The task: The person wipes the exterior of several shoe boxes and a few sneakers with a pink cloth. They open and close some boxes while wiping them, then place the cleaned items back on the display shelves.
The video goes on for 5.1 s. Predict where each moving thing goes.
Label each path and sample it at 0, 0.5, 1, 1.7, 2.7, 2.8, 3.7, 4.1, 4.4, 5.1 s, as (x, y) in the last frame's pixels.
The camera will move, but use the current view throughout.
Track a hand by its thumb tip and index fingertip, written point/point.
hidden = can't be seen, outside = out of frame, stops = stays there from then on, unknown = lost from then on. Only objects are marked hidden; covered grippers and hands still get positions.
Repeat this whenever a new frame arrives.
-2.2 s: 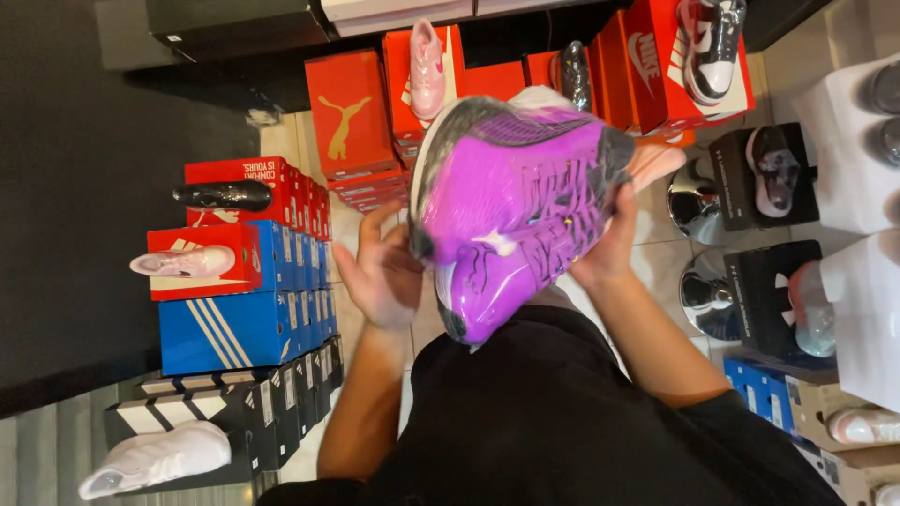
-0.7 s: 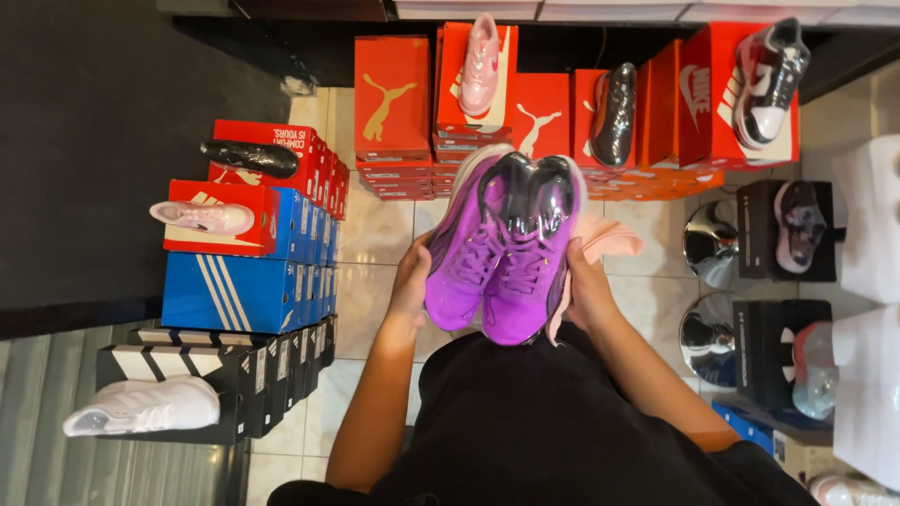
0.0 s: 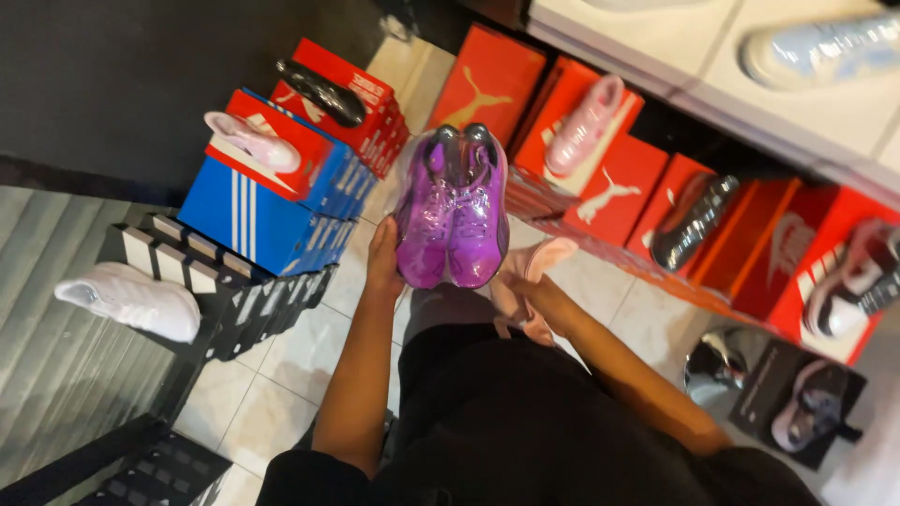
pair of purple sneakers: (453, 211) (460, 107) (481, 104) (485, 84) (477, 83) (477, 83) (477, 83) (477, 83) hidden hidden
pink cloth: (532, 278) (487, 186) (487, 179) (479, 159) (495, 135) (502, 130) (396, 412) outside outside outside
left hand: (391, 216)/(400, 210) (421, 138)/(420, 109) (443, 92)/(440, 96) (460, 119)/(460, 71) (466, 120)/(471, 100) (469, 134)/(471, 118) (399, 449)/(387, 442) outside outside outside
right hand: (504, 281)/(512, 278) (457, 188)/(463, 188) (463, 177)/(465, 180) (445, 156)/(460, 163) (472, 132)/(472, 129) (480, 136)/(483, 131) (400, 406)/(385, 382) outside outside outside

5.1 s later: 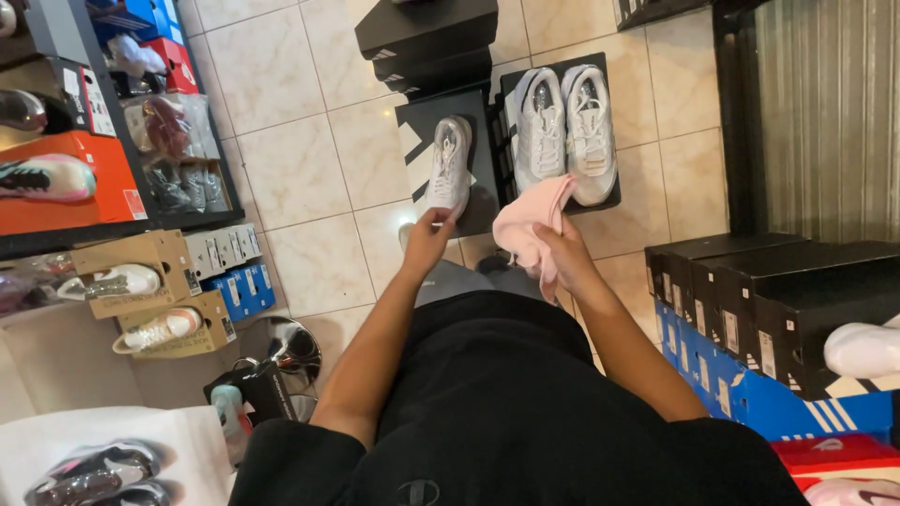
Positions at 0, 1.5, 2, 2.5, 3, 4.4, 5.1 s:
pink cloth: (532, 225) (558, 80) (543, 145) (573, 109) (546, 148) (566, 258) (595, 196)
white plastic-wrapped sneaker: (449, 169) (484, 209) (531, 251) (521, 234) (477, 193) (497, 211) (495, 198)
left hand: (452, 222)/(452, 213) (479, 219)/(478, 158) (564, 250)/(559, 176) (540, 230)/(521, 131) (442, 159)/(466, 140) (448, 198)/(474, 145) (476, 214)/(433, 145)
right hand: (533, 224)/(538, 210) (521, 165)/(517, 118) (532, 226)/(527, 173) (567, 177)/(601, 93) (546, 227)/(537, 239) (568, 223)/(525, 190) (547, 241)/(564, 178)

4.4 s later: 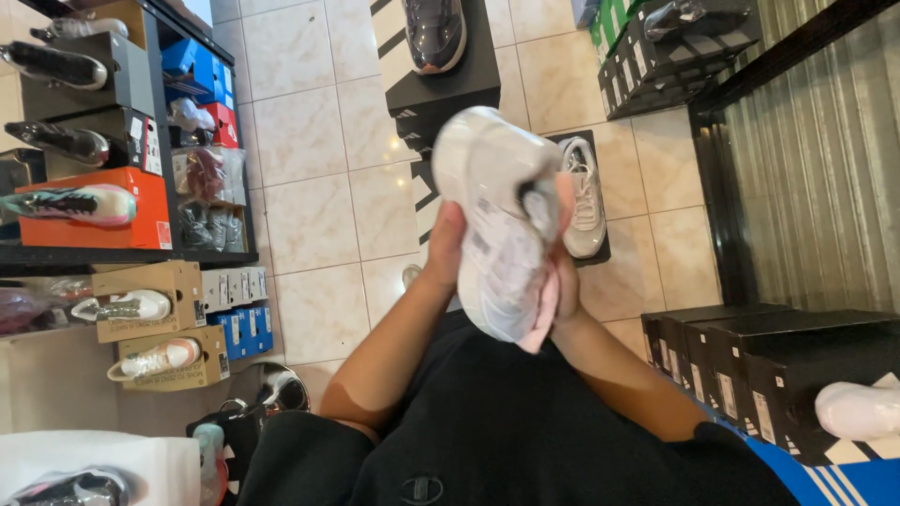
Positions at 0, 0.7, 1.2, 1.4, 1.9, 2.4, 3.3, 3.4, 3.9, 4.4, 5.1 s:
pink cloth: (554, 267) (573, 198) (471, 243) (534, 144) (465, 197) (396, 212) (463, 235) (463, 225) (466, 203) (470, 169) (454, 181)
white plastic-wrapped sneaker: (495, 222) (492, 208) (446, 158) (476, 229) (409, 177) (367, 57) (405, 75) stops
left hand: (454, 204)/(478, 168) (477, 214)/(445, 164) (404, 192)/(450, 178) (457, 209)/(476, 189) (395, 157)/(369, 114) (364, 37)/(326, 11) (385, 153)/(369, 121) (397, 194)/(390, 176) (422, 214)/(414, 206) (433, 215)/(423, 208) (432, 213)/(423, 208)
right hand: (555, 234)/(519, 209) (535, 235)/(548, 184) (461, 298)/(443, 273) (514, 215)/(517, 170) (443, 213)/(455, 192) (398, 217)/(421, 200) (443, 237)/(467, 231) (443, 234)/(461, 222) (439, 217)/(445, 190) (448, 172)/(450, 156) (441, 154)/(448, 161)

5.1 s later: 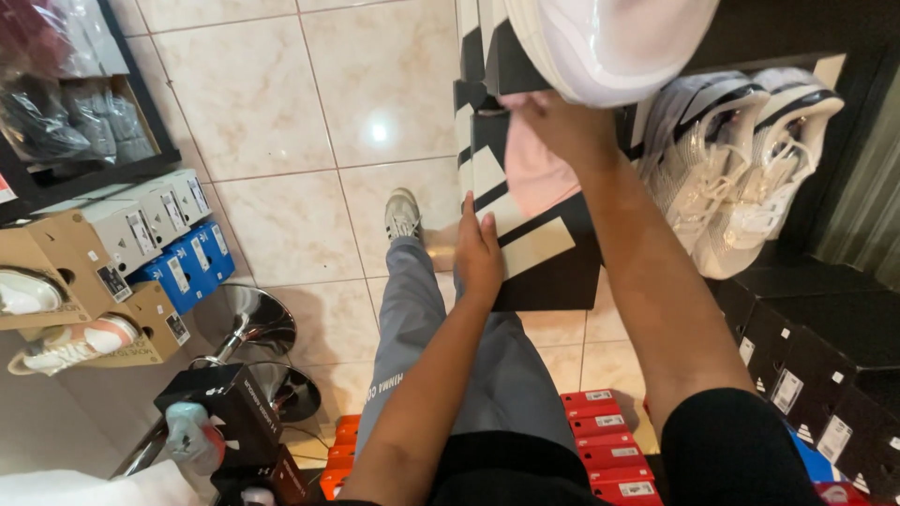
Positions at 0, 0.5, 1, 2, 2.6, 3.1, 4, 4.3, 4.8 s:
pink cloth: (536, 162) (563, 231) (574, 205) (578, 286) (543, 317) (475, 325) (455, 239) (458, 134) (464, 269)
black Adidas shoe box: (532, 211) (536, 202) (531, 199) (529, 205) (532, 210) (536, 215) (534, 214) (533, 208) (534, 240)
left hand: (491, 222)/(470, 199) (489, 220)/(473, 190) (476, 214)/(454, 186) (479, 215)/(457, 186) (480, 221)/(454, 189) (484, 223)/(459, 193) (464, 228)/(458, 210) (458, 146)/(460, 115) (465, 273)/(472, 289)
right hand: (519, 107)/(523, 111) (543, 247)/(552, 213) (589, 183)/(592, 174) (570, 276)/(603, 251) (528, 328)/(576, 308) (502, 317)/(510, 311) (527, 262)/(598, 222) (525, 262)/(591, 221) (544, 295)/(593, 243)

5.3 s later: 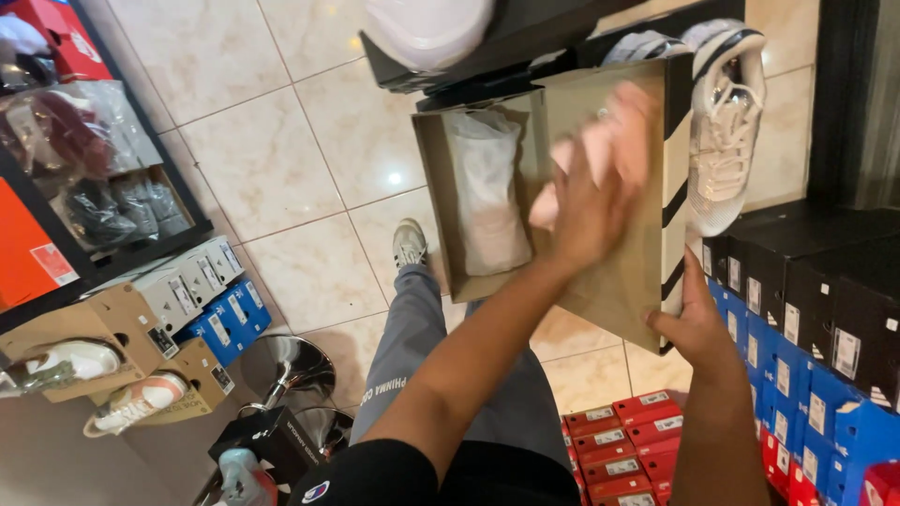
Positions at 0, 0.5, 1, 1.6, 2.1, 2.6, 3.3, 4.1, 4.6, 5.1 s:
pink cloth: (598, 155) (593, 185) (605, 245) (599, 291) (400, 243) (422, 254) (262, 313) (347, 215) (340, 222) (423, 317)
black Adidas shoe box: (541, 197) (546, 193) (547, 191) (548, 193) (488, 186) (485, 191) (295, 246) (368, 167) (360, 168) (360, 168)
left hand: (634, 193)/(620, 170) (620, 215)/(609, 183) (609, 279)/(618, 260) (581, 309)/(595, 306) (389, 232)/(380, 237) (438, 224)/(429, 199) (265, 290)/(270, 261) (346, 192)/(339, 183) (308, 205)/(324, 196) (389, 287)/(404, 261)
right hand: (650, 319)/(675, 241) (664, 317)/(681, 238) (667, 313)/(679, 234) (645, 327)/(670, 242) (493, 257)/(530, 210) (505, 245)/(539, 206) (329, 286)/(359, 220) (399, 193)/(401, 168) (335, 245)/(351, 215) (423, 301)/(451, 262)

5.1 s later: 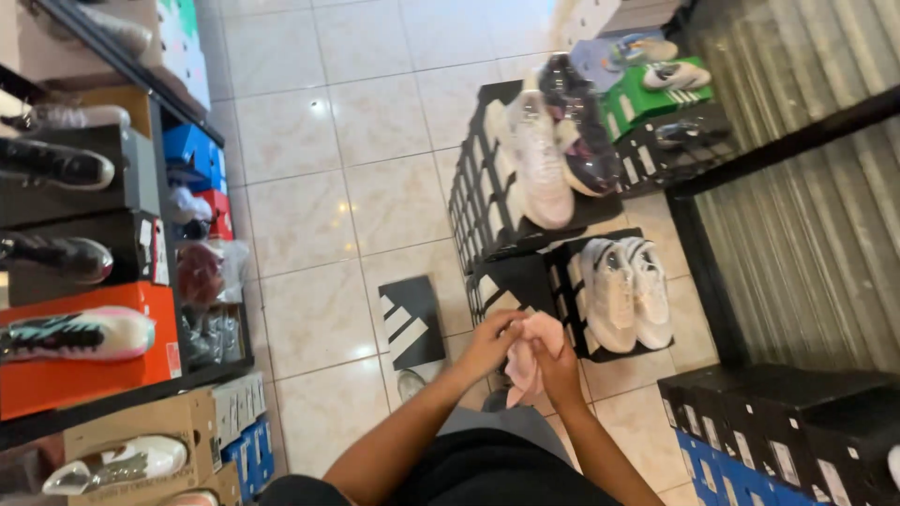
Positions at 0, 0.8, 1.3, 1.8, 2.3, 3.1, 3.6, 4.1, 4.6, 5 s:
pink cloth: (532, 351) (532, 313) (535, 302) (516, 289) (500, 299) (548, 308) (549, 350) (544, 343) (517, 390) (555, 381)
black Adidas shoe box: (506, 292) (506, 292) (506, 292) (506, 292) (506, 292) (518, 325) (513, 320) (507, 323) (512, 316) (517, 316)
left hand: (520, 326)/(527, 314) (502, 349)/(484, 338) (503, 372)/(487, 358) (504, 369)/(487, 356) (503, 369)/(487, 358) (503, 369)/(488, 355) (501, 365)/(485, 353) (502, 364)/(485, 355) (500, 365)/(483, 355) (502, 362)/(483, 342)
right hand: (530, 343)/(541, 325) (517, 323)/(525, 296) (520, 295)/(530, 277) (508, 277)/(511, 281) (493, 313)/(480, 301) (529, 321)/(535, 299) (555, 321)/(553, 318) (551, 311)/(551, 310) (528, 392)/(522, 382) (564, 372)/(571, 362)

